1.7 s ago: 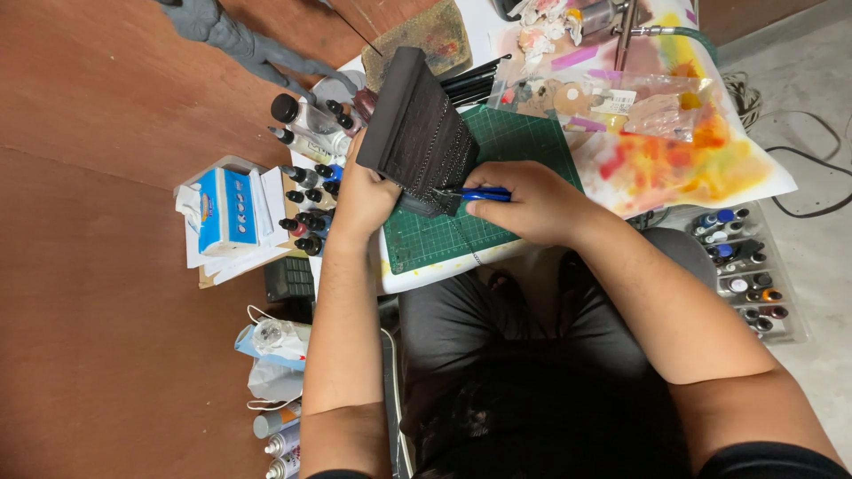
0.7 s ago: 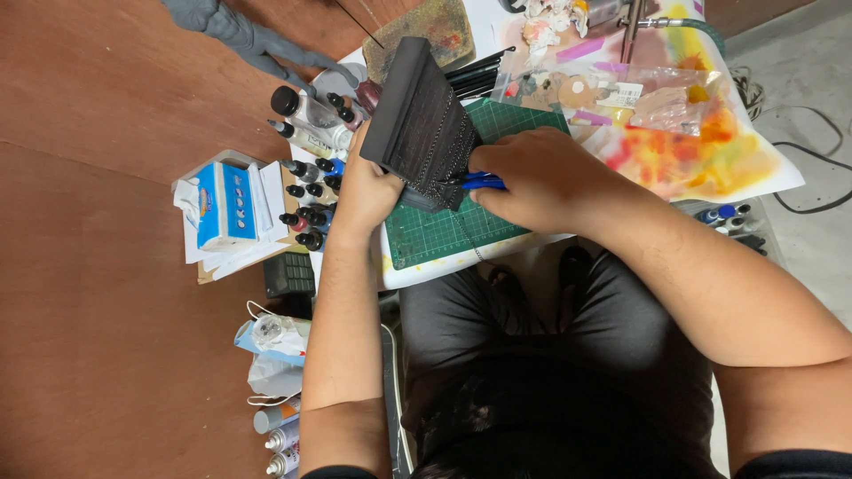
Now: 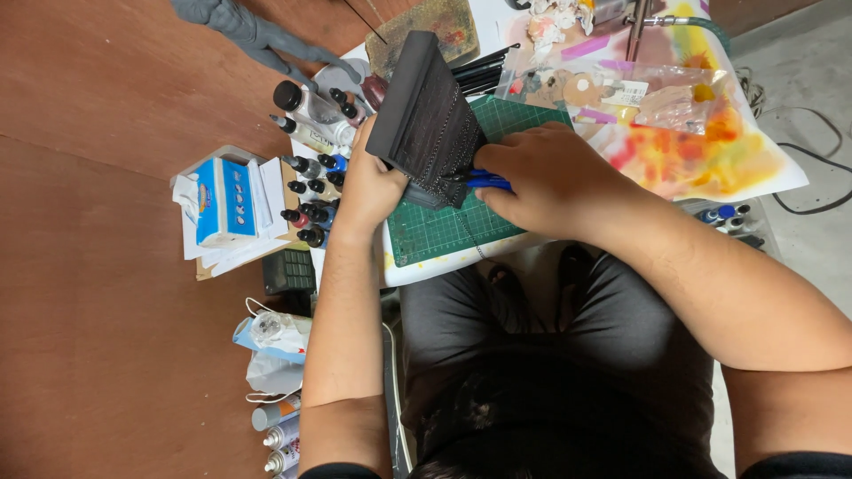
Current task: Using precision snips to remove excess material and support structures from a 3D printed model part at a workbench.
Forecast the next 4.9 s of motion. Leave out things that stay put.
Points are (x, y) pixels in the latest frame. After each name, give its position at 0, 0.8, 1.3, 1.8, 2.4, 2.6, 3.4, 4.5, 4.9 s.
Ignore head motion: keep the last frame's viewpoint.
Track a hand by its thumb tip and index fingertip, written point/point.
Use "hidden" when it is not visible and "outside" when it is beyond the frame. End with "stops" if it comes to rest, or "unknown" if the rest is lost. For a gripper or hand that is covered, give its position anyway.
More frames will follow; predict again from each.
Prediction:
dark 3D printed model with brick slab: (427, 121) (430, 120) (433, 114) (436, 111) (440, 103) (439, 102) stops
blue-handled precision snips: (481, 180) (481, 198) (483, 198) (482, 197) (487, 191) (488, 192) (489, 194) (490, 203) (491, 202)
thin metal chain: (454, 150) (454, 150) (455, 160) (457, 156) (465, 142) (464, 142) (466, 132) stops
left hand: (420, 151)/(401, 114) (420, 206)/(419, 196) (440, 195)/(442, 185) (440, 193)/(442, 184) (449, 182)/(451, 168) (452, 178)/(454, 164) (448, 167)/(447, 170) stops

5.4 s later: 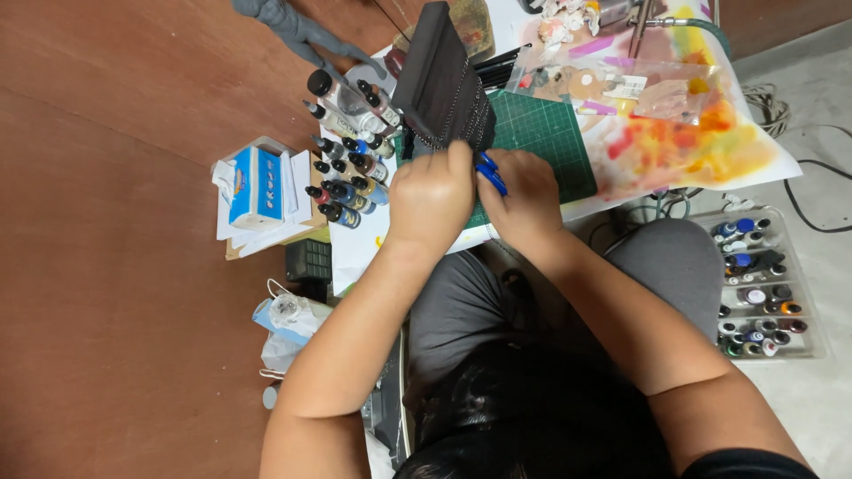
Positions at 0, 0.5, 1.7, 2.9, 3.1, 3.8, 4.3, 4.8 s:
blue-handled precision snips: (489, 170) (487, 171) (488, 170) (490, 188) (489, 188) (488, 169) stops
thin metal chain: (462, 120) (453, 140) (465, 123) (468, 109) (466, 111) (457, 140) (460, 128) (467, 126)
left hand: (456, 157)/(453, 167) (432, 172)/(429, 174) (453, 159)/(454, 141) (451, 145)/(453, 149) (450, 146)/(450, 149) (430, 166)/(426, 159) (430, 143)/(398, 121) (440, 142)/(420, 129)

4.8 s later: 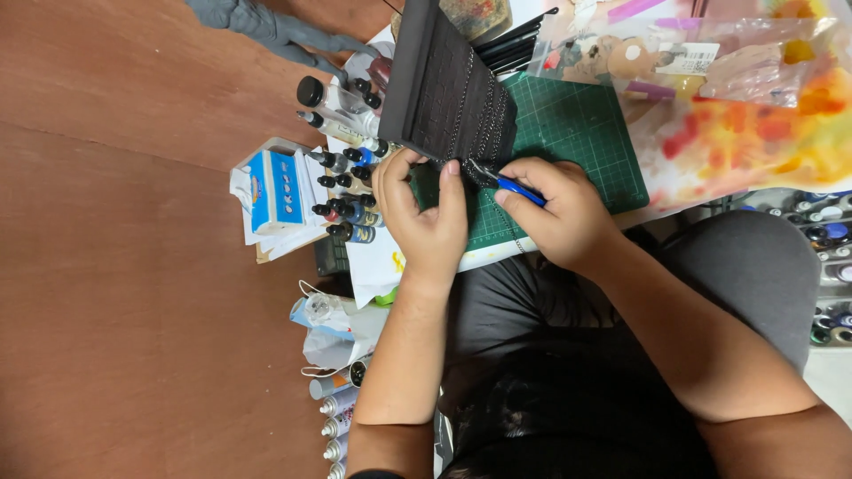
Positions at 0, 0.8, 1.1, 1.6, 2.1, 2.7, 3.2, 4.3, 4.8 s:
dark 3D printed model with brick slab: (447, 93) (445, 94) (446, 93) (447, 90) (447, 103) (430, 112) (440, 109) (460, 125) (466, 123)
blue-handled precision snips: (509, 185) (496, 184) (494, 182) (500, 181) (565, 150) (596, 145) stops
thin metal chain: (477, 138) (473, 133) (478, 129) (480, 127) (474, 148) (484, 180) (495, 166) (488, 150) (497, 143)
left hand: (446, 162)/(420, 149) (446, 169)/(420, 157) (447, 169)/(418, 158) (447, 167)/(419, 156) (451, 190)/(431, 185) (474, 184)/(407, 169) (473, 178)/(446, 181) (443, 191)/(423, 173) (442, 190)/(427, 172)
right hand: (503, 191)/(499, 174) (501, 187)/(511, 163) (504, 186)/(514, 163) (505, 182)/(516, 153) (549, 152)/(573, 128) (504, 190)/(498, 189) (541, 166)/(536, 167) (532, 129)/(537, 132) (555, 119)/(561, 121)

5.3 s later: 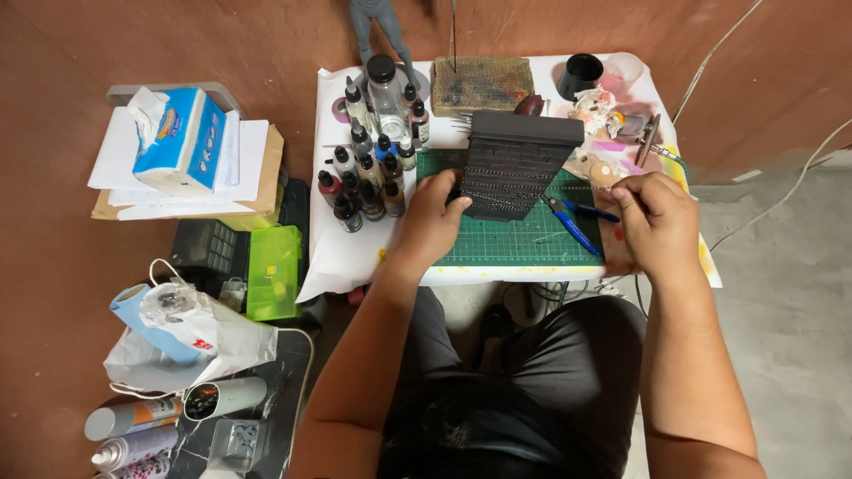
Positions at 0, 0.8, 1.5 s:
dark 3D printed model with brick slab: (516, 162) (512, 166) (532, 173)
thin metal chain: (546, 181) (588, 190) (556, 207)
left hand: (464, 197)/(466, 184) (590, 146)/(593, 117) (554, 160)/(561, 126)
right hand: (620, 190)/(618, 194) (613, 190)/(614, 192) (598, 216)/(601, 219)

